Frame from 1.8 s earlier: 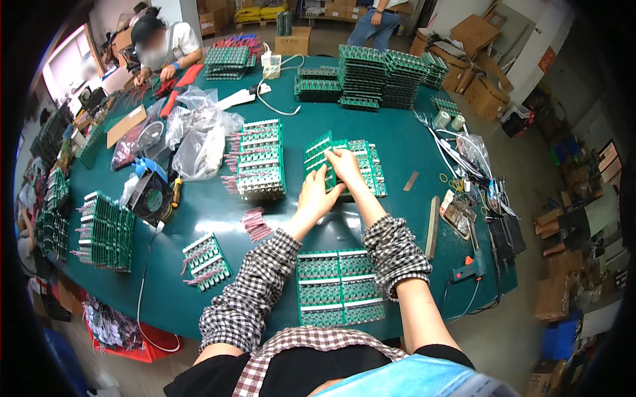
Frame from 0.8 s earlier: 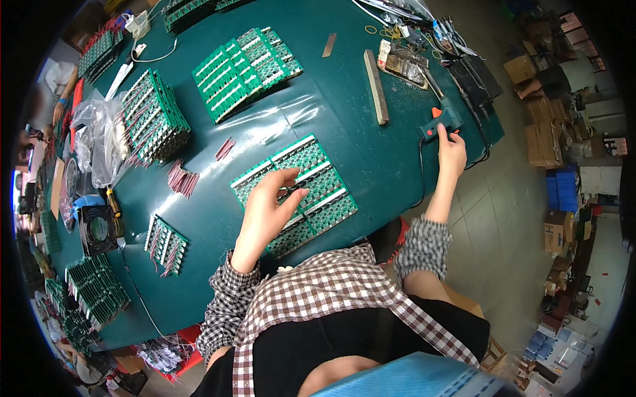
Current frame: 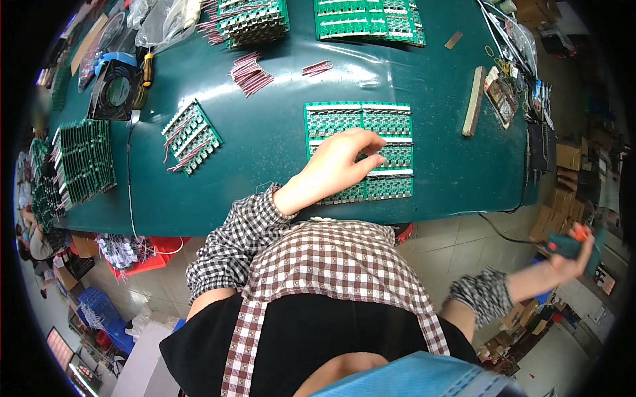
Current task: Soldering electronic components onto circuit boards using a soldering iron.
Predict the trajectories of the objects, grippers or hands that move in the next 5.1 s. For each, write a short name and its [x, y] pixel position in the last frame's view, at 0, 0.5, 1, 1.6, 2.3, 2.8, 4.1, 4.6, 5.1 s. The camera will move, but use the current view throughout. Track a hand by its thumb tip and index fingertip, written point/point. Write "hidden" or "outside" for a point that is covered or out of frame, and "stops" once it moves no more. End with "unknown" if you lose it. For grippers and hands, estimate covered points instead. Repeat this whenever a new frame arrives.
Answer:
green soldering gun with orange trigger: [586, 248] [558, 238] [451, 165] [454, 165] [458, 162] [460, 160] [455, 162] [448, 164] [521, 186]
short red and white wire: hidden hidden hidden hidden hidden hidden hidden [297, 115] [292, 130]
left hand: [379, 159]/[379, 144] [383, 147]/[388, 132] [363, 94]/[372, 94] [348, 100]/[355, 96] [266, 87]/[260, 83] [272, 88]/[267, 85] [275, 94]/[272, 90] [305, 116]/[302, 114] [301, 129]/[296, 129]
right hand: [589, 238]/[587, 228] [558, 231]/[556, 215] [442, 174]/[428, 162] [448, 177]/[433, 164] unknown

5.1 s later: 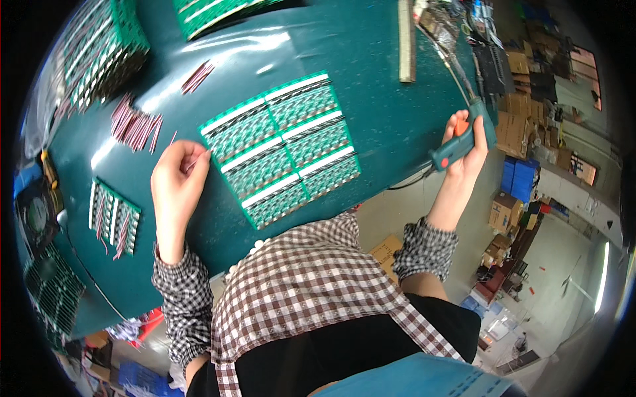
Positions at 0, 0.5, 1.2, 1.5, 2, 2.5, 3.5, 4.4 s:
green soldering gun with orange trigger: [479, 121] [492, 104] [491, 113] [491, 148] [496, 110] [495, 109] [399, 149] [357, 162]
right hand: [480, 120]/[464, 114] [490, 94]/[478, 94] [479, 107]/[475, 107] [491, 153]/[475, 144] [483, 103]/[479, 102] [480, 103]/[478, 103] [397, 166]/[369, 146] [350, 181]/[338, 162]

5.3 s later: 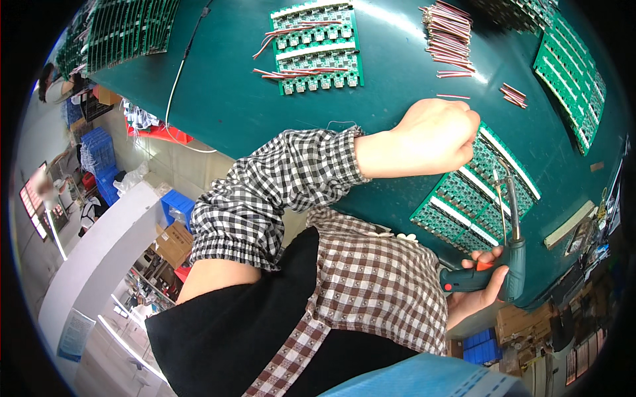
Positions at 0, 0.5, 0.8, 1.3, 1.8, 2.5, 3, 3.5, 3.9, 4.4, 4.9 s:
green soldering gun with orange trigger: [515, 264] [516, 265] [515, 270] [515, 267] [509, 263] [521, 269] [531, 271] [523, 273] [515, 270] [511, 265] [506, 263]
short red and white wire: hidden hidden [457, 137] [457, 138] [458, 136] [418, 113] [383, 97] [414, 109] [455, 141] stops
left hand: [463, 145]/[461, 138] [465, 144]/[461, 135] [463, 143]/[460, 134] [464, 145]/[461, 135] [463, 142]/[461, 133] [465, 145]/[462, 139] [374, 99]/[373, 94] [401, 107]/[407, 104] [462, 147]/[460, 143] stops
right hand: [507, 267]/[498, 248] [509, 271]/[499, 250] [509, 274]/[503, 252] [507, 273]/[501, 251] [500, 269]/[491, 247] [515, 271]/[508, 251] [525, 275]/[518, 252] [517, 279]/[510, 252] [508, 277]/[499, 252] [501, 273]/[494, 250] [495, 267]/[490, 248]

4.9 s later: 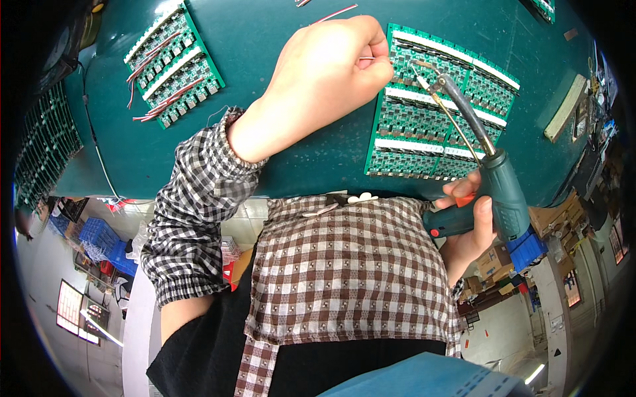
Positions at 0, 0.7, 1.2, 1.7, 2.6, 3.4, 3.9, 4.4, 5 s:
right hand: [488, 196]/[476, 170] [486, 190]/[471, 167] [483, 190]/[471, 166] [479, 187]/[468, 164] [483, 189]/[470, 167] [477, 189]/[469, 164] [475, 187]/[466, 164] [477, 191]/[468, 166] [476, 193]/[469, 166]

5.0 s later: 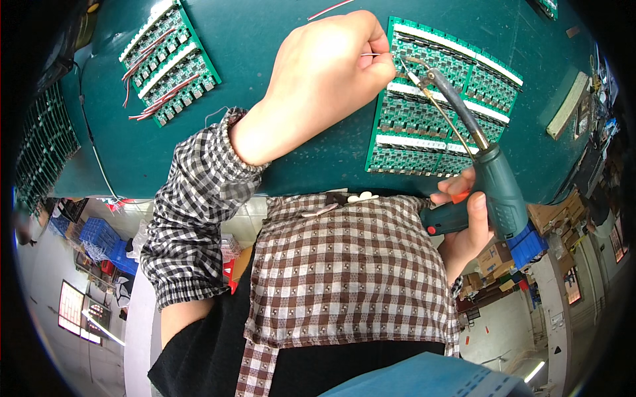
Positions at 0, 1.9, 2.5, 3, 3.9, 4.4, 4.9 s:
green soldering gun with orange trigger: [498, 181] [497, 181] [508, 178] [520, 185] [518, 192] stops
short red and white wire: [331, 9] [331, 9] [331, 9] [338, 7] [375, 68] [355, 81] [366, 70]
right hand: [480, 192]/[472, 164] [476, 192]/[468, 166] [492, 190]/[480, 162] [508, 196]/[491, 165] [507, 203]/[492, 172] [502, 200]/[496, 164] [505, 206]/[493, 168]

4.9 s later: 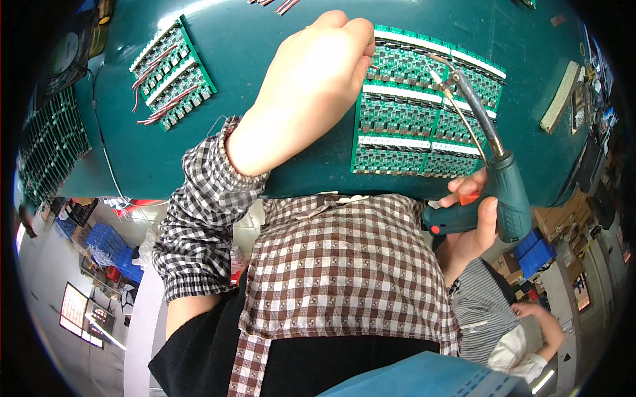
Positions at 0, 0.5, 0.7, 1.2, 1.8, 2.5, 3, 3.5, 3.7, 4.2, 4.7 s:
green soldering gun with orange trigger: [507, 187] [505, 183] [503, 184] [496, 182] [495, 182] [491, 178] stops
short red and white wire: [351, 77] [360, 67] [364, 63] stops
right hand: [496, 200]/[483, 164] [491, 196]/[479, 168] [490, 198]/[479, 165] [479, 192]/[473, 163] [476, 191]/[471, 163] [469, 189]/[466, 163] stops

